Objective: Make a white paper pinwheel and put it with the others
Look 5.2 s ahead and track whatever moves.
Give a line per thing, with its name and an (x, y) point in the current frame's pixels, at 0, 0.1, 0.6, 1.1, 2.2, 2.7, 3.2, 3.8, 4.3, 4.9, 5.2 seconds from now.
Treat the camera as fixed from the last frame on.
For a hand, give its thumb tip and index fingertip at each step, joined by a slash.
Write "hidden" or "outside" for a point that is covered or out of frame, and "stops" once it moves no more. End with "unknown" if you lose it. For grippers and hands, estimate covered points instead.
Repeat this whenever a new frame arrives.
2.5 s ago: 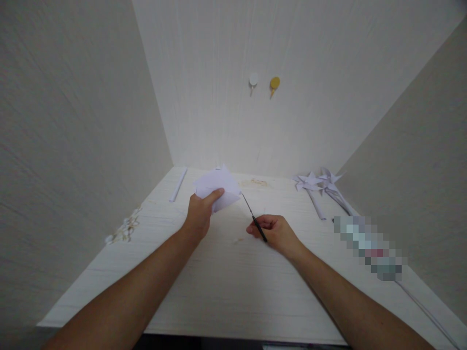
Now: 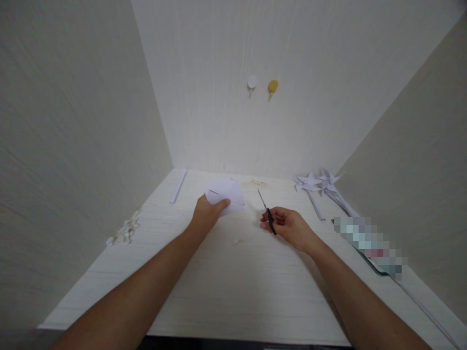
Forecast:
white paper square: (225, 195) (228, 197) (242, 213) (243, 224) (241, 212) (233, 204) (228, 200) (223, 196) (219, 192) stops
black-handled scissors: (268, 212) (270, 210) (282, 202) (276, 206) (271, 212) (262, 217) (262, 217) (265, 211) (256, 223) stops
left hand: (231, 200)/(226, 196) (233, 201)/(228, 198) (241, 218)/(240, 217) (238, 226)/(238, 226) (246, 213)/(244, 210) (237, 204)/(235, 199) unknown
right hand: (258, 225)/(264, 221) (259, 223)/(266, 220) (265, 210)/(273, 213) (261, 216)/(266, 219) (251, 222)/(262, 220) (250, 225)/(255, 229) (251, 232)/(258, 229) (254, 224)/(257, 223) (245, 233)/(260, 238) stops

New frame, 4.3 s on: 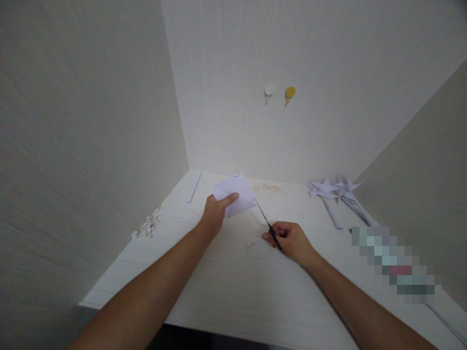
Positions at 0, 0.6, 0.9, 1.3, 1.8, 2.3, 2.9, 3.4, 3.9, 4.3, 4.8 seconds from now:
white paper square: (234, 194) (235, 195) (235, 195) (235, 194) (236, 196) (242, 206) (236, 205) stops
black-handled scissors: (269, 227) (269, 228) (269, 228) (269, 227) (275, 219) (276, 222) (272, 229) (272, 230) (272, 231) (272, 230) (273, 226)
left hand: (240, 194)/(236, 190) (241, 195)/(236, 190) (241, 195)/(236, 190) (241, 194)/(236, 190) (239, 196)/(237, 193) (245, 206)/(242, 205) (237, 205)/(236, 206) stops

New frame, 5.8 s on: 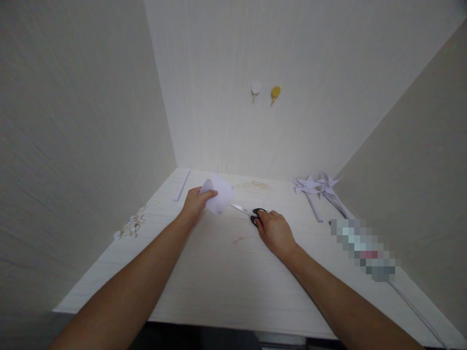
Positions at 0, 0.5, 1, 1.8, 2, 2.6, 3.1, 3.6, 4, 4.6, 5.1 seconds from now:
white paper square: (217, 194) (214, 193) (208, 203) (193, 227) (213, 231) (235, 225) (234, 226) (234, 227) (232, 227) (239, 244) (241, 246)
right hand: (257, 220)/(256, 218) (255, 220)/(253, 215) (255, 217)/(254, 215) (260, 214)/(259, 215) (262, 213)/(259, 215) (247, 218)/(248, 215) (250, 216)/(248, 217) (250, 217)/(248, 219) (248, 220)/(248, 216) (243, 227)/(243, 218) (241, 228)/(240, 221)

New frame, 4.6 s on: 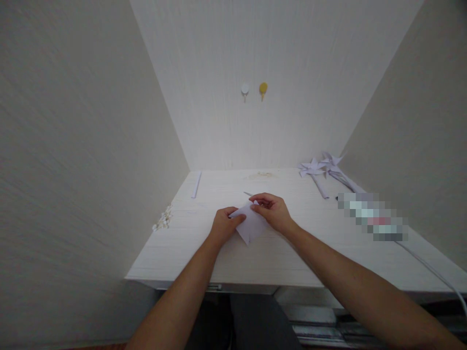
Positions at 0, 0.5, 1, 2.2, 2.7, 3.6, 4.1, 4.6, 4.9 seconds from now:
white paper square: (249, 222) (250, 223) (249, 225) (252, 216) (247, 214) (249, 209) (241, 209) stops
left hand: (245, 216)/(243, 218) (245, 212)/(243, 211) (245, 212)/(244, 210) (242, 211)/(238, 207) (236, 204)/(234, 204) (236, 201)/(235, 200) (239, 209)/(239, 210) (243, 207)/(244, 215) (237, 201)/(241, 213)
right hand: (250, 207)/(249, 201) (248, 208)/(247, 203) (248, 206)/(248, 206) (255, 197)/(257, 198) (255, 197)/(258, 200) (251, 205)/(251, 202) (244, 220)/(240, 205) (243, 213)/(246, 210) (246, 206)/(251, 210)

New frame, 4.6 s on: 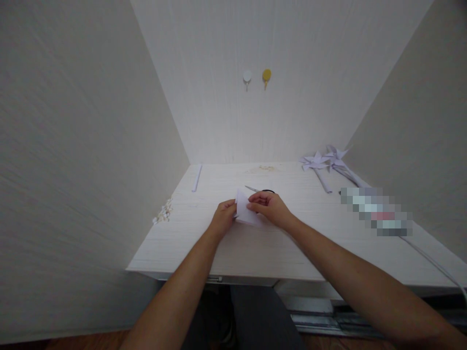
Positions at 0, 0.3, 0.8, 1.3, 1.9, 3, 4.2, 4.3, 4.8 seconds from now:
white paper square: (246, 209) (245, 206) (244, 199) (241, 198) (245, 174) (240, 177) (241, 176) stops
black-handled scissors: (260, 192) (260, 192) (260, 192) (260, 192) (270, 189) (256, 190) (258, 194) (257, 195) (259, 198)
left hand: (245, 201)/(245, 208) (239, 194)/(242, 207) (244, 201)/(244, 205) (241, 199)/(238, 202) (246, 175)/(242, 177) (241, 177)/(238, 178) (245, 179)/(242, 184) stops
right hand: (244, 207)/(248, 204) (248, 200)/(253, 203) (247, 201)/(252, 205) (254, 196)/(255, 198) (272, 199)/(279, 200) (251, 209)/(266, 206) (250, 207)/(268, 206) (251, 209)/(268, 206) (254, 212)/(269, 208)

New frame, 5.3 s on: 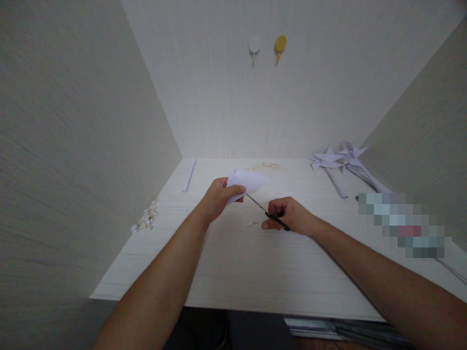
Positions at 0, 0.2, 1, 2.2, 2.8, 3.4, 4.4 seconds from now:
white paper square: (244, 182) (243, 181) (247, 184) (254, 185) (258, 195) (259, 195) (258, 201)
left hand: (247, 190)/(245, 191) (244, 187)/(241, 191) (254, 189)/(250, 191) (260, 192)/(253, 198) (263, 202)/(258, 201) (259, 189)/(255, 197) (259, 199)/(255, 200)
right hand: (259, 232)/(277, 219) (259, 232)/(277, 221) (269, 211)/(276, 210) (271, 189)/(277, 197) (270, 200)/(272, 194) (272, 192)/(272, 195) (273, 196)/(274, 188)

